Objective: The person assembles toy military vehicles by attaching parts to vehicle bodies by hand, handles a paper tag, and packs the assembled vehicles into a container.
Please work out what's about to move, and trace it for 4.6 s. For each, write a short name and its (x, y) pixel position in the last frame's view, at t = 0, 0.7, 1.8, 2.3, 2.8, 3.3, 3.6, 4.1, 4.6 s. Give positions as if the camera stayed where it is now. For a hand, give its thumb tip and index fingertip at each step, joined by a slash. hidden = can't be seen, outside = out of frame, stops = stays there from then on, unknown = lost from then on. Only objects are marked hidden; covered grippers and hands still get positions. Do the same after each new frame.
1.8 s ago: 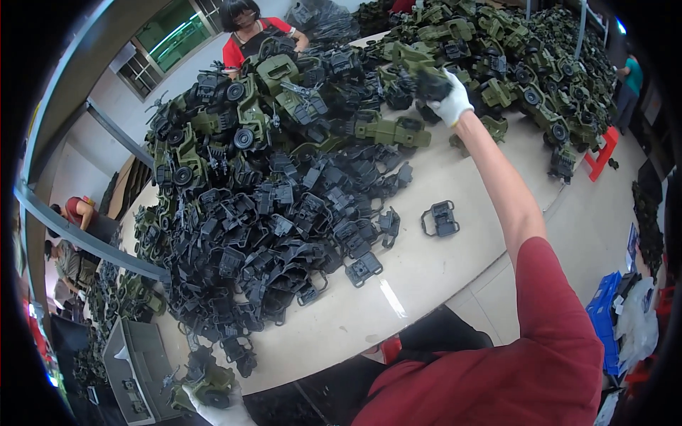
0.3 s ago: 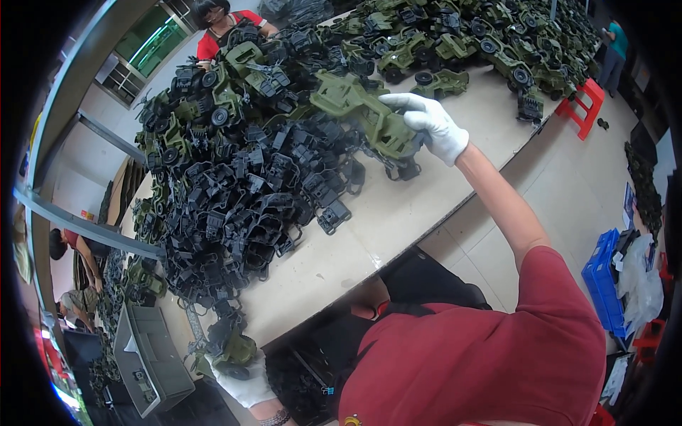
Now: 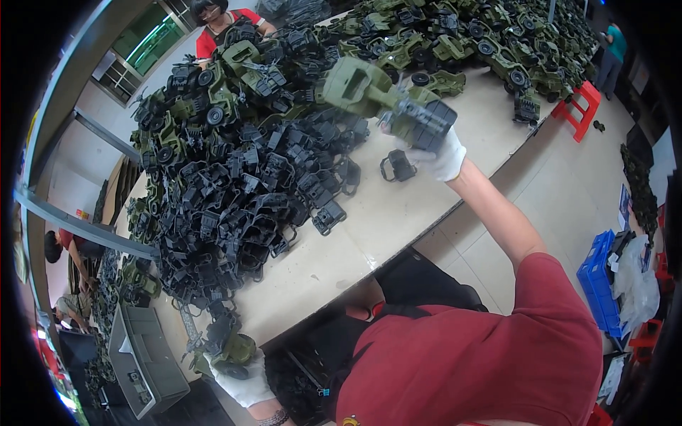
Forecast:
green toy military vehicle: (386, 103) (445, 112) (380, 322) (298, 284) (302, 263) (300, 261) (295, 263) (267, 241) (229, 287)
black plastic rack part: (397, 166) (397, 166) (397, 166) (409, 172) (404, 157) (360, 266) (347, 272) (339, 262) (271, 306)
left hand: (209, 354)/(216, 338) (211, 350)/(221, 331) (352, 356)/(374, 309) (288, 307)/(316, 259) (294, 270)/(301, 241) (304, 262)/(311, 241) (307, 261)/(308, 245) (306, 251)/(263, 249) (213, 293)/(221, 264)
right hand: (409, 121)/(390, 111) (460, 137)/(443, 138) (355, 269)/(352, 273) (400, 160)/(400, 155) (402, 170)/(400, 146) (363, 288)/(342, 242) (361, 293)/(337, 250) (366, 232)/(351, 194) (285, 336)/(222, 264)

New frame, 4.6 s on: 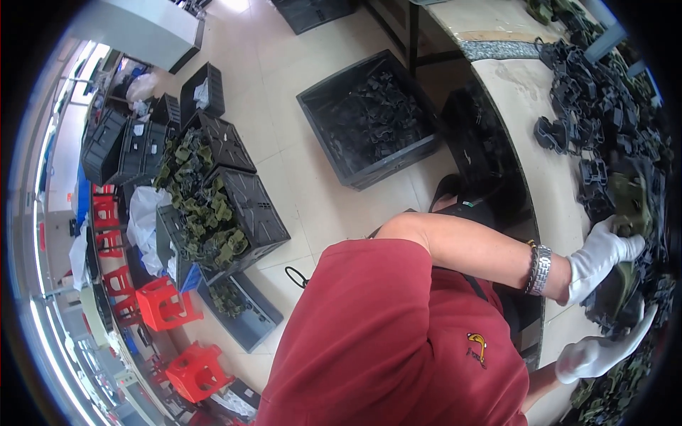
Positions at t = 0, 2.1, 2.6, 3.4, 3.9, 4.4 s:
green toy military vehicle: (625, 332) (625, 332) (625, 332) (615, 343) hidden hidden
left hand: (642, 245)/(637, 238) (338, 73)/(340, 69) (547, 299)/(553, 302) (544, 333)/(547, 331) (551, 312)/(551, 311) (550, 292)/(553, 293)
right hand: (608, 364)/(652, 319) (598, 339)/(613, 341) (609, 344)/(621, 345) (589, 362)/(592, 366) unknown

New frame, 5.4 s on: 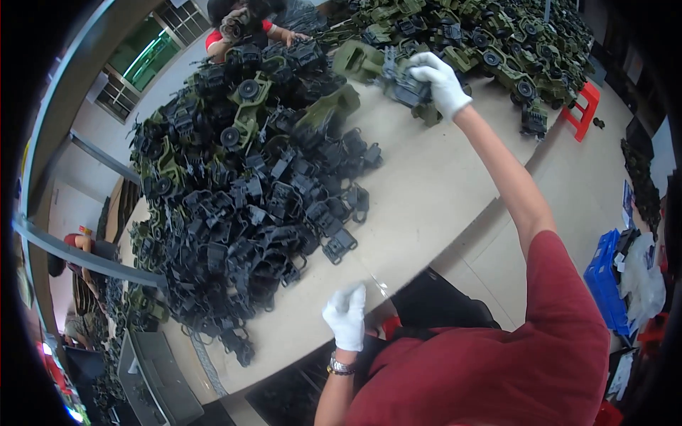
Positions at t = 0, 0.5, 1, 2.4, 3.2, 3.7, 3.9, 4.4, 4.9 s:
green toy military vehicle: (384, 72) (407, 316) (340, 302) (331, 292) (331, 299) (330, 296) (331, 301) (323, 320) (145, 341)
black plastic rack part: hidden hidden (388, 162) (428, 208) (396, 298) (395, 297) (386, 299) hidden hidden
green toy military vehicle: (328, 111) (328, 111) (328, 111) (328, 111) (328, 111) (328, 111) (328, 111) (328, 111) (356, 99)
left hand: (358, 287)/(360, 286) (395, 325)/(424, 290) (319, 305)/(343, 271) (333, 290)/(337, 274) (362, 300)/(355, 289) (361, 296)/(356, 285) (329, 295)/(337, 277) (313, 311)/(333, 279) (130, 342)/(143, 329)
right hand: (413, 71)/(409, 65) (403, 289)/(386, 281) (381, 154)/(393, 148) (425, 227)/(424, 201) (398, 318)/(378, 278) (398, 316)/(370, 281) (398, 346)/(360, 278) (348, 343)/(333, 297) (352, 111)/(353, 98)

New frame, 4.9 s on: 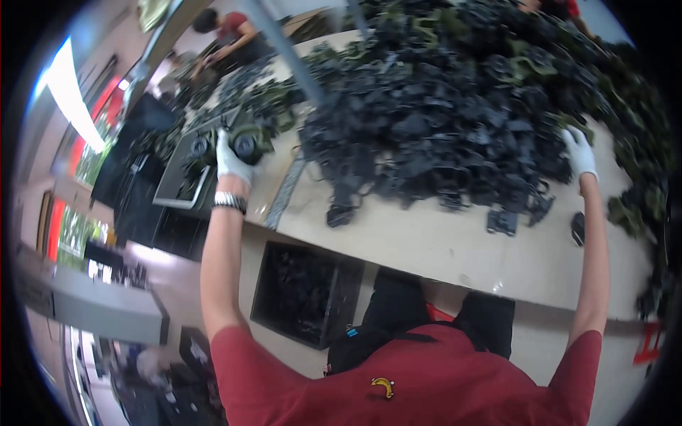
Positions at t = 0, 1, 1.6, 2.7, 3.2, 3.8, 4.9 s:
black plastic rack part: (578, 228) (578, 228) (574, 217) (539, 275) (541, 280) (539, 286) (523, 262)
green toy military vehicle: (570, 128) (509, 218) (450, 244) (473, 238) (473, 240) (473, 243) (498, 240)
left hand: (221, 130)/(244, 130) (446, 253)/(438, 196) (452, 246)/(458, 230) (486, 246)/(487, 229) (487, 252)/(486, 233) (492, 257)/(488, 233) (501, 256)/(500, 242)
right hand: (563, 133)/(568, 125) (522, 260)/(531, 261) (565, 229)/(574, 199) (507, 295)/(528, 239) (518, 302)/(530, 242) (510, 307)/(530, 246) (505, 287)/(527, 238)

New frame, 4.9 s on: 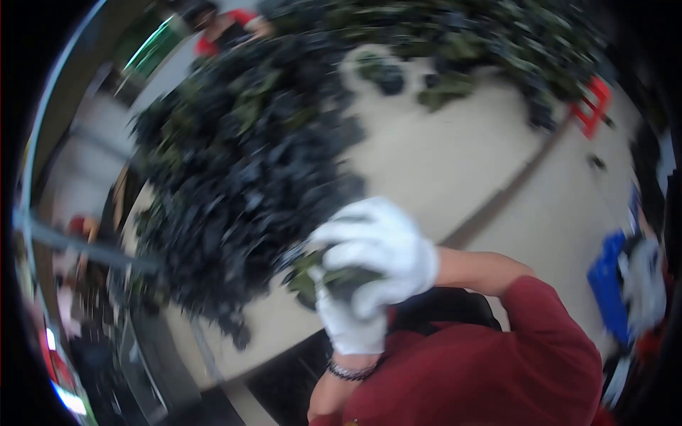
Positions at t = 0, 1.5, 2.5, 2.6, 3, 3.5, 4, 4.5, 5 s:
green toy military vehicle: (380, 71) (325, 297) (354, 293) (366, 299) (405, 313) (352, 278) (325, 287) (327, 292) (318, 285)
black plastic rack part: hidden (351, 195) (391, 199) (383, 200) (402, 252) (392, 254) (390, 287) (392, 297) (372, 289)
left hand: (347, 277)/(346, 260) (313, 306)/(343, 271) (322, 294)/(362, 274) (339, 299)/(380, 283) (373, 308)/(397, 298) (376, 293)/(366, 276) (335, 294)/(330, 270) (344, 296)/(334, 277) (306, 289)/(319, 263)
right hand: (356, 311)/(338, 259) (389, 323)/(359, 301) (395, 214)/(374, 185) (384, 229)/(363, 189) (410, 271)/(386, 236) (391, 262)/(383, 228) (391, 308)/(373, 263) (395, 318)/(371, 276) (381, 329)/(349, 267)

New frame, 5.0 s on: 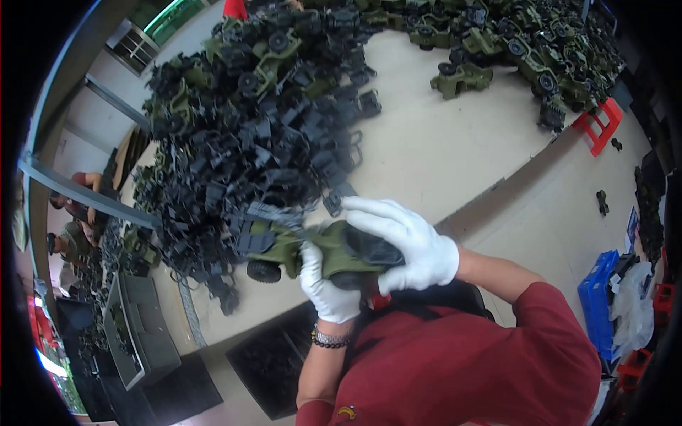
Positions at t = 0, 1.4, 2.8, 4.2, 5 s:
green toy military vehicle: hidden (291, 73) (335, 235) (317, 241) (323, 256)
black plastic rack part: hidden hidden hidden (388, 247) (359, 229)
left hand: (303, 246)/(319, 223) (179, 288)/(185, 280) (326, 232)/(351, 216) (342, 243)/(344, 227) (302, 244)/(334, 228)
right hand: (377, 293)/(352, 222) (326, 59)/(314, 51) (386, 101)/(388, 96) (389, 277)/(364, 219) (376, 247)/(362, 174)

